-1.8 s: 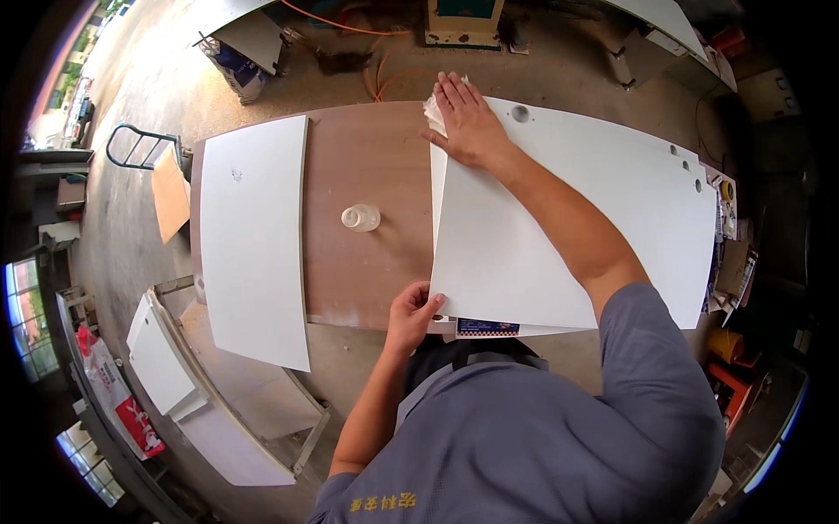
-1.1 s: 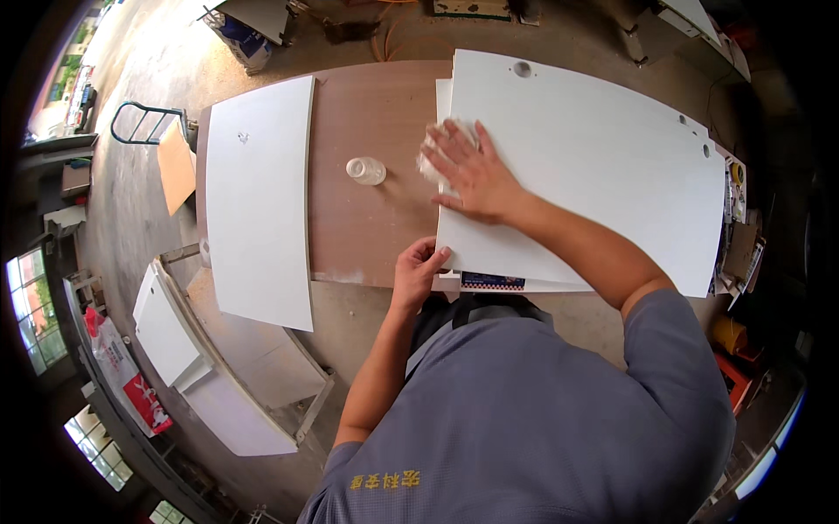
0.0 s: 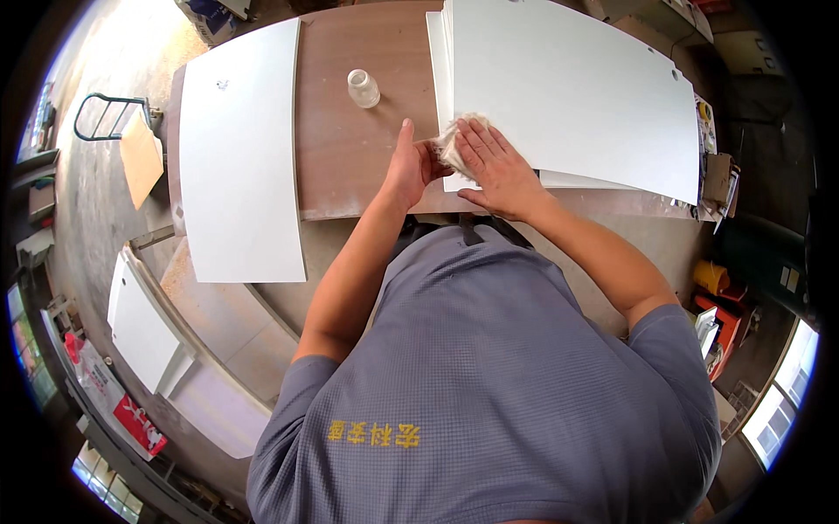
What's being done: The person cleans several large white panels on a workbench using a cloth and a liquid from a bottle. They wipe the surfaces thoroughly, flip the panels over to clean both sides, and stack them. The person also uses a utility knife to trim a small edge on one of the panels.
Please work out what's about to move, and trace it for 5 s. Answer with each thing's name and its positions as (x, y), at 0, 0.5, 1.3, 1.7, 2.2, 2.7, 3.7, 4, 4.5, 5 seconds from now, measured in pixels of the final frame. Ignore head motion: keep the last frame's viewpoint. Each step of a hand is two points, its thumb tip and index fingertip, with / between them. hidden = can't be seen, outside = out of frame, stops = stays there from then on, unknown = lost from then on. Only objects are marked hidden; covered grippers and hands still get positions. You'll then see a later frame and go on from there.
white wiping cloth: (455, 144) (521, 153) (452, 129) (673, 187) (630, 178) (461, 143) (696, 173) (693, 167) (684, 138) (683, 118)
white panel with small white label: (579, 98) (575, 96) (583, 106) (573, 117) (560, 118) (578, 115) (555, 99) (555, 102) (556, 108) (573, 128)
left hand: (405, 121)/(451, 138) (412, 117)/(458, 143) (423, 85)/(415, 80) (492, 60)/(467, 28) (486, 63)/(464, 28) (459, 40)/(458, 27) (465, 74)/(439, 39) unknown
right hand: (450, 191)/(446, 132) (512, 183)/(513, 133) (441, 141)/(461, 97) (661, 172)/(681, 166) (618, 176)/(635, 145) (455, 174)/(471, 117) (688, 160)/(702, 166) (678, 152)/(694, 152) (678, 129)/(692, 126) (680, 112)/(694, 110)

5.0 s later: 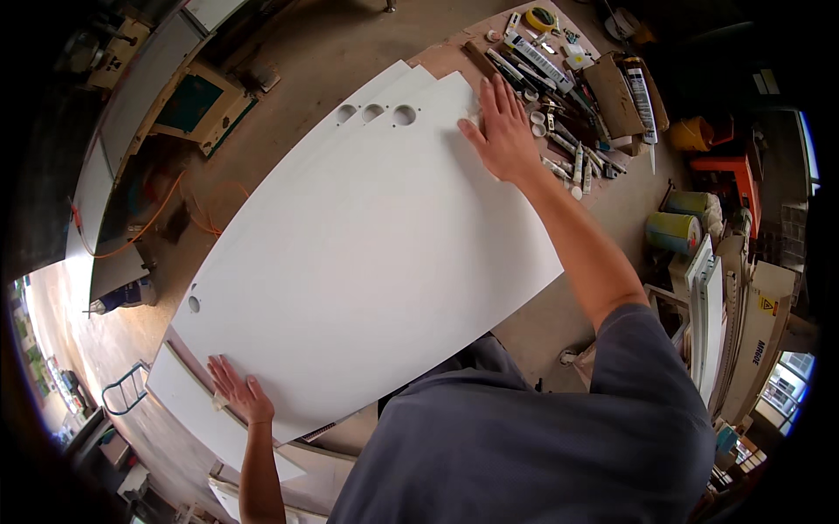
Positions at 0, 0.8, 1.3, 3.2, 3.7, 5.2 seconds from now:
white wiping cloth: (477, 121) (468, 92) (555, 239) (193, 336) (392, 228) (691, 315)
white panel with small white label: (374, 262) (374, 263) (362, 275) (251, 374) (281, 373) (432, 459)
left hand: (249, 373)/(219, 356) (247, 372)/(217, 354) (249, 371)/(220, 353) (223, 403)/(197, 389) (212, 397)/(197, 376) outside/(233, 488)
right hand: (462, 123)/(489, 81) (450, 102)/(478, 63) (539, 238)/(569, 200) (191, 345)/(169, 312) (357, 236)/(391, 194) (683, 268)/(652, 242)

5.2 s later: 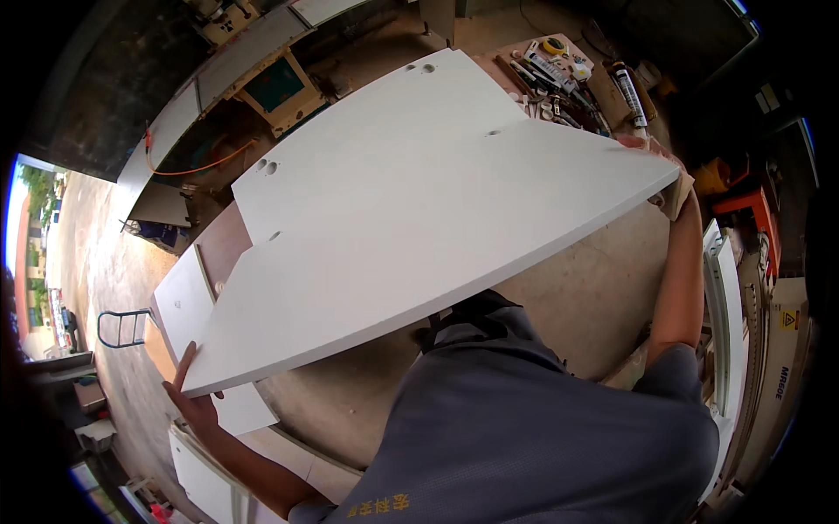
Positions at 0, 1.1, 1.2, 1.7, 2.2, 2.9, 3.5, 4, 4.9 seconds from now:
white wiping cloth: (676, 194) (489, 125) (400, 194) (397, 216) (424, 192) (492, 137) (496, 89) (525, 115) (448, 47)
white panel with small white label: (426, 236) (388, 192) (385, 192) (385, 199) (386, 186) (379, 202) (389, 214) (385, 212) (383, 207)
left hand: (164, 378)/(192, 343) (250, 238)/(235, 248) (248, 236)/(235, 247) (248, 236)/(238, 246) (245, 243)/(231, 254) (238, 255)/(222, 267) (240, 268)/(223, 276) (236, 266)/(222, 278) (246, 268)/(232, 279)
right hand: (643, 136)/(620, 138) (470, 140)/(482, 108) (393, 213)/(396, 174) (396, 232)/(410, 188) (426, 196)/(450, 160) (477, 146)/(504, 122) (481, 90)/(512, 73) (510, 119)/(541, 102) (418, 58)/(439, 40)

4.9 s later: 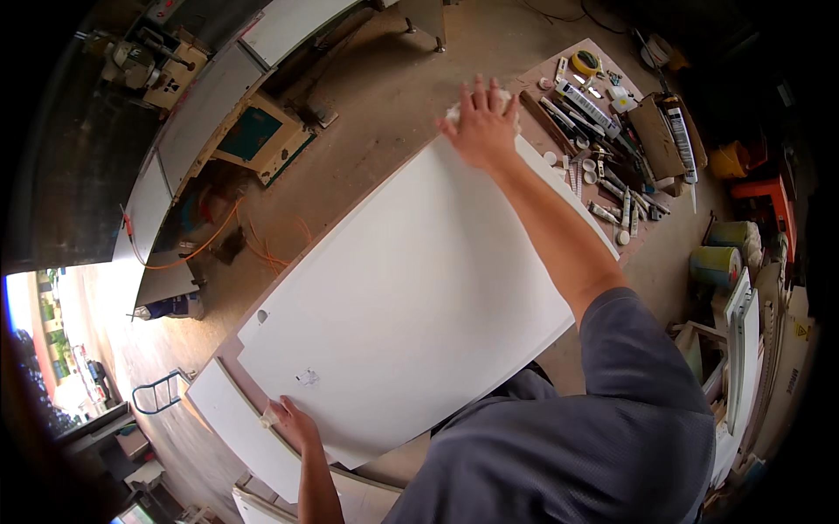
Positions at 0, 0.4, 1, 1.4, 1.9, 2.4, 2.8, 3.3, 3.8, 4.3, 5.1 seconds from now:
white wiping cloth: (472, 110) (385, 187) (285, 393) (277, 383) (326, 435) (344, 441) (421, 317) (330, 443) (315, 429) (356, 437) hidden
white panel with small white label: (406, 295) (410, 316) (359, 348) (351, 376) (360, 379) (371, 370) (365, 362) (359, 382) (342, 366) (402, 320) (416, 323)
left hand: (282, 398)/(269, 401) (284, 392)/(276, 386) (361, 445)/(342, 432) (357, 448)/(368, 449) (332, 440)/(364, 439) (327, 444)/(353, 437) (325, 454)/(351, 439) (327, 453)/(345, 438) (328, 457)/(347, 443) (315, 445)/(328, 429) (348, 437)/(336, 435)
right hand: (431, 133)/(456, 95) (359, 208)/(373, 160) (290, 416)/(264, 385) (287, 408)/(260, 381) (343, 454)/(312, 430) (357, 457)/(325, 433) (417, 337)/(413, 296) (350, 462)/(315, 445) (325, 444)/(292, 425) (370, 462)/(338, 438) (595, 194)/(609, 194)

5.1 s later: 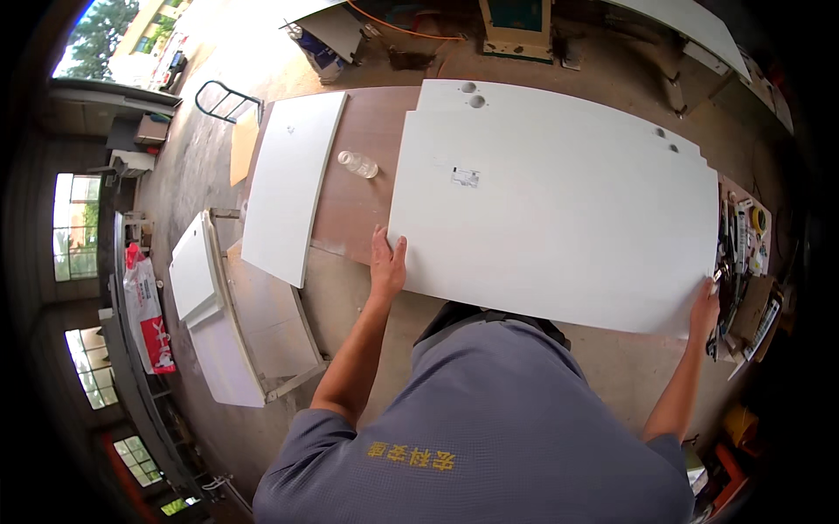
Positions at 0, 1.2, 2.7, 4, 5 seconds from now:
white wiping cloth: hidden hidden (395, 220) (549, 200) (397, 246)
white panel with small white label: (557, 212) (289, 216) (304, 174) (279, 190) (279, 190)
left hand: (402, 236)/(386, 228) (279, 335)/(293, 333) (289, 280)/(289, 287) (398, 229)/(401, 221) (369, 255)/(374, 249)
right hand: (708, 280)/(708, 296) (320, 113)/(339, 107) (397, 238)/(397, 199) (538, 213)/(563, 184) (413, 265)/(397, 228)

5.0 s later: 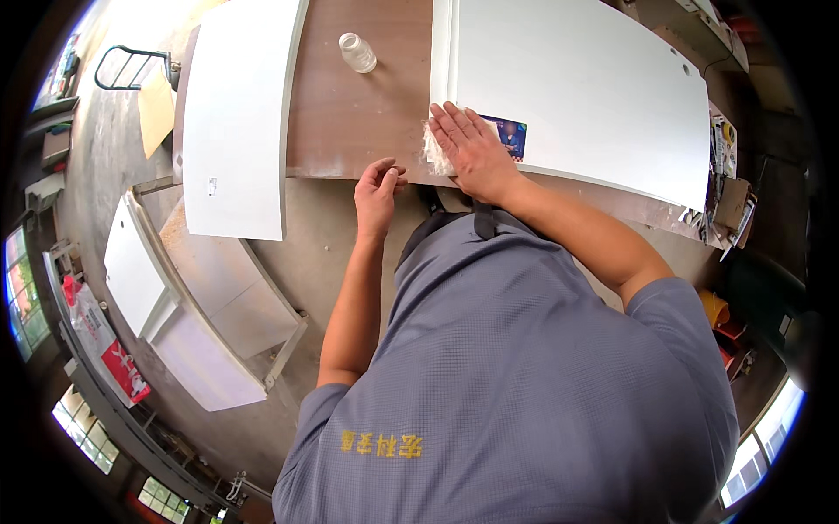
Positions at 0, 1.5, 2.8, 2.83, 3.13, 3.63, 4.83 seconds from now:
white wiping cloth: (442, 147) (401, 45) (435, 51) (434, 73) (432, 40) (497, 38) (431, 119)
small clear bottle: (357, 52) (400, 71) (343, 71) stops
left hand: (390, 168)/(392, 159) (391, 103)/(384, 70) (355, 97)/(321, 91) (354, 102)/(319, 97) (391, 138)/(385, 130) (444, 116)/(445, 116) (415, 188)/(415, 192)
right hand: (463, 167)/(441, 123) (403, 40)/(402, 55) (431, 88)/(426, 36) (431, 101)/(426, 47) (428, 58)/(427, 16) (501, 55)/(510, 19) (431, 143)/(423, 92)

